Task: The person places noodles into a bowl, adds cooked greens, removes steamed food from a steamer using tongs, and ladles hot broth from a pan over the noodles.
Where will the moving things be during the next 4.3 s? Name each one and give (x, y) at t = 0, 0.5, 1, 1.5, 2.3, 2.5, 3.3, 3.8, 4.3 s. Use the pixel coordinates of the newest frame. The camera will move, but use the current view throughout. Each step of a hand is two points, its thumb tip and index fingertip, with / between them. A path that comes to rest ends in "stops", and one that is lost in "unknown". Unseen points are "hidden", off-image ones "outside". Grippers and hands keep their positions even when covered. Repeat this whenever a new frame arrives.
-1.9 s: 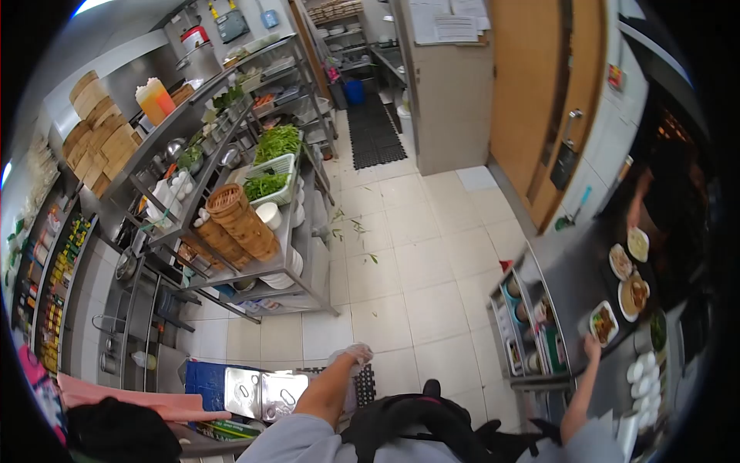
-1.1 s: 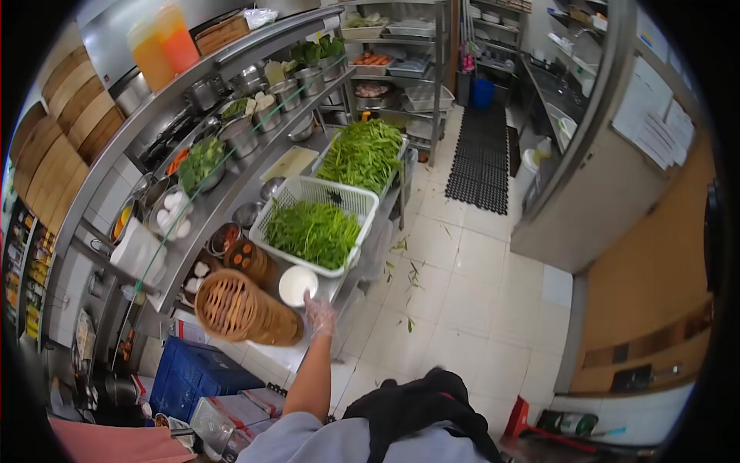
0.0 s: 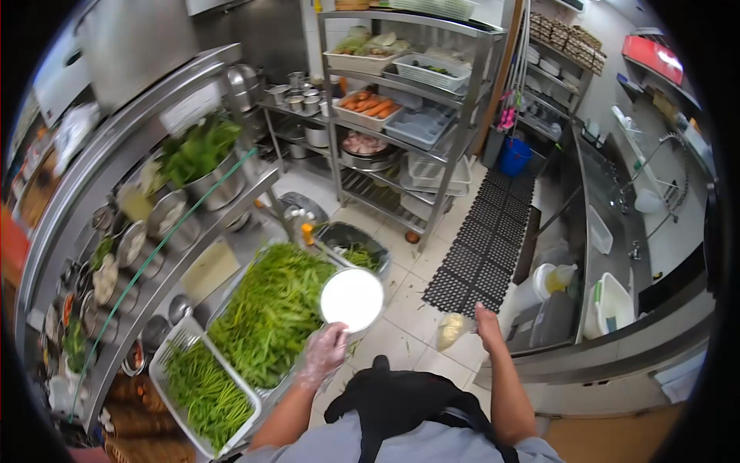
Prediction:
white paper bowl: (351, 301) (439, 198) (375, 155) (298, 129) (222, 138) (204, 152) (149, 214) (144, 256) (148, 272)
clear plastic lid: (351, 299) (439, 194) (374, 150) (297, 126) (222, 136) (204, 148) (151, 201) (144, 244) (148, 260)
clear plastic noodle bag: (453, 329) (471, 219) (404, 155) (318, 123) hidden hidden (157, 192) hidden hidden
portion of yellow noodles: (450, 332) (471, 222) (404, 158) hidden hidden hidden (159, 192) hidden hidden
left hand: (346, 333)/(345, 328) (431, 210)/(429, 208) (370, 165)/(369, 162) (288, 126)/(281, 126) (218, 148)/(218, 152) (202, 163)/(202, 167) (150, 222)/(146, 226) (155, 265)/(157, 273) (157, 283)/(156, 289)
right hand: (479, 303)/(477, 321) (468, 197)/(474, 211) (386, 140)/(385, 152) (305, 117)/(308, 124) (225, 127)/(223, 129) (207, 140)/(201, 143) (155, 198)/(137, 204) (140, 236)/(126, 250) (144, 249)/(131, 269)

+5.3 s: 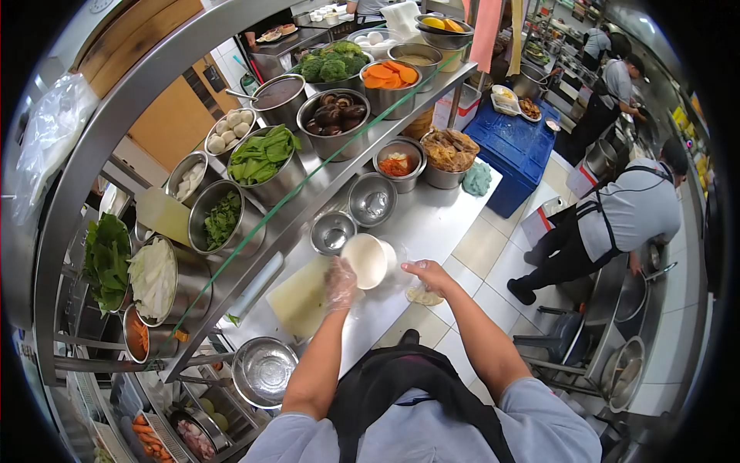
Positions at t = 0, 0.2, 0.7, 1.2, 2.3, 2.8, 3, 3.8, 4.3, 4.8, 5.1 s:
white paper bowl: (367, 260) (338, 278) (326, 295) (326, 295) (327, 300) (322, 294) (316, 297) (349, 328) (346, 329) (345, 333) (360, 312)
clear plastic lid: (394, 263) (387, 248) stops
clear plastic noodle bag: (423, 292) (428, 290) (370, 318) (321, 305) (273, 314) (252, 382) (235, 419) hidden hidden hidden hidden
portion of yellow noodles: (423, 296) (428, 294) (367, 320) (322, 310) (329, 301) (321, 296) (316, 299) (348, 329) (346, 330) (345, 334) (359, 314)
left hand: (346, 266)/(341, 265) (316, 280)/(311, 283) (341, 328)/(359, 321) (303, 306)/(307, 301) (247, 317)/(251, 315) (227, 392)/(234, 396) (206, 433)/(212, 439) (241, 407)/(240, 408) (250, 404)/(242, 397) (260, 427)/(258, 422) (303, 445)/(304, 439)
right hand: (403, 269)/(417, 266) (411, 268)/(430, 261) (378, 300)/(371, 274) (323, 297)/(321, 289) (351, 299)/(346, 293) (324, 298)/(319, 291) (332, 288)/(331, 281) (364, 327)/(367, 326) (397, 278)/(413, 259) (364, 327)/(368, 316) (374, 306)/(379, 295)

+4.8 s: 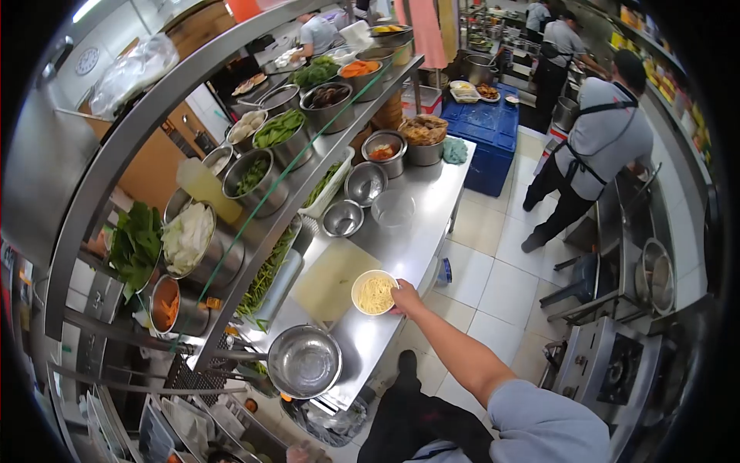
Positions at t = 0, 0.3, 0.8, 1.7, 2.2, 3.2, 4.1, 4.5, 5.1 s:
white paper bowl: (375, 293) (383, 263) stops
portion of yellow noodles: (375, 294) (383, 265) stops
left hand: (306, 442)/(304, 438) (357, 431)/(357, 427) (359, 346)/(367, 336) (506, 451)/(518, 442) outside outside outside outside outside
right hand: (392, 290)/(392, 282) (395, 269)/(397, 263) (488, 383)/(487, 384) outside outside outside outside outside outside

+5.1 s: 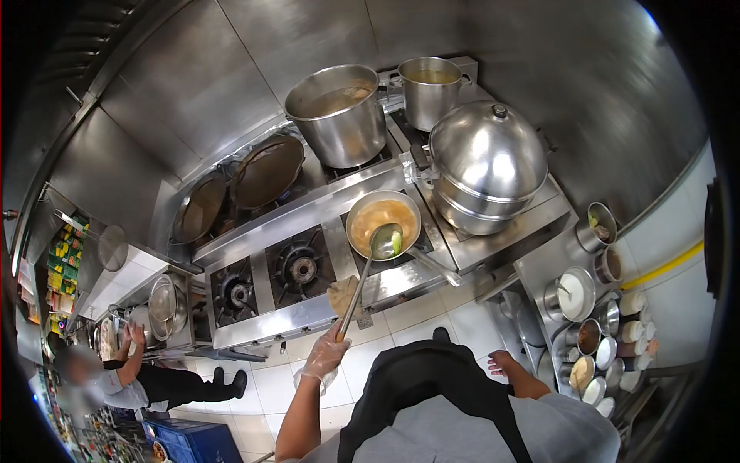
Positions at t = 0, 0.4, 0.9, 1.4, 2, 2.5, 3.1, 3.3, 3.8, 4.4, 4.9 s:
long steel ladle: (365, 274) (381, 259) (388, 251) (390, 269) (391, 262) (391, 251) (368, 233) (335, 256) (262, 436) outside outside
green bok choy piece: (395, 243) (403, 244) (414, 230) (408, 239) (422, 237) (424, 225) (392, 197) (347, 212) (227, 442) outside outside
left hand: (348, 341)/(339, 320) (365, 320)/(358, 300) (381, 314)/(372, 300) (382, 340)/(369, 320) (379, 327)/(377, 318) (375, 299)/(371, 303) (364, 293)/(363, 296) (339, 327)/(338, 324) outside outside outside
right hand: (488, 355)/(488, 356) (488, 350)/(487, 350) (489, 353)/(489, 354) (486, 352)/(486, 353) (481, 351)/(481, 352) (488, 351)/(488, 352) (484, 336)/(485, 337) (480, 332)/(481, 332) (377, 355)/(384, 353) outside outside

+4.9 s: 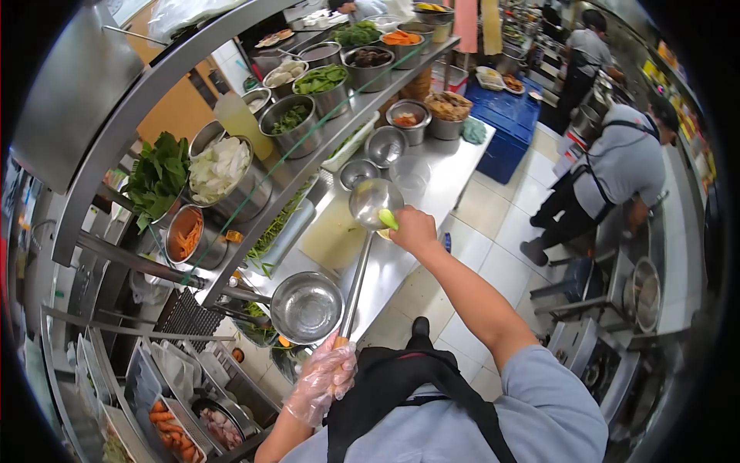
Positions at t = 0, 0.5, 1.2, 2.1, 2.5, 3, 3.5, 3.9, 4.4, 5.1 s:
long steel ladle: (364, 252) (341, 222) (404, 238) outside outside outside outside outside outside outside
green bok choy piece: (388, 219) (395, 192) (402, 210) hidden hidden hidden hidden hidden hidden hidden
left hand: (349, 352)/(345, 329) (349, 305)/(348, 302) (355, 333)/(360, 309) outside outside outside outside outside outside outside
right hand: (394, 230)/(402, 222) (399, 204)/(398, 202) (478, 331)/(482, 336) outside outside outside outside outside outside (307, 455)/(310, 455)

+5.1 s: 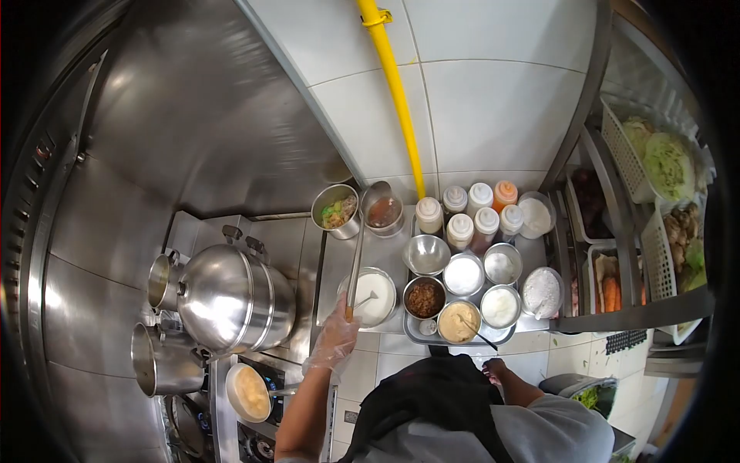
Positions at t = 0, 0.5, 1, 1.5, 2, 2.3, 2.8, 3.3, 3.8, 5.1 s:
long steel ladle: (361, 241) (362, 243) (358, 247) (305, 305) (253, 444) (242, 444) (250, 425) (236, 432) (251, 418) (247, 445)
left hand: (355, 317)/(340, 290) (360, 317)/(344, 296) (354, 318)/(344, 299) (295, 389)/(301, 367) outside outside (280, 448)/(279, 441) (282, 459)/(266, 454) (294, 441)/(278, 434) (286, 458)/(282, 457)
right hand: (481, 365)/(479, 367) (478, 355)/(475, 358) (481, 358)/(476, 361) (473, 363)/(469, 366) (442, 370)/(443, 369) (421, 373)/(422, 373) (418, 361)/(418, 362) (382, 358)/(383, 358) (388, 356)/(388, 356) (385, 361)/(386, 363)

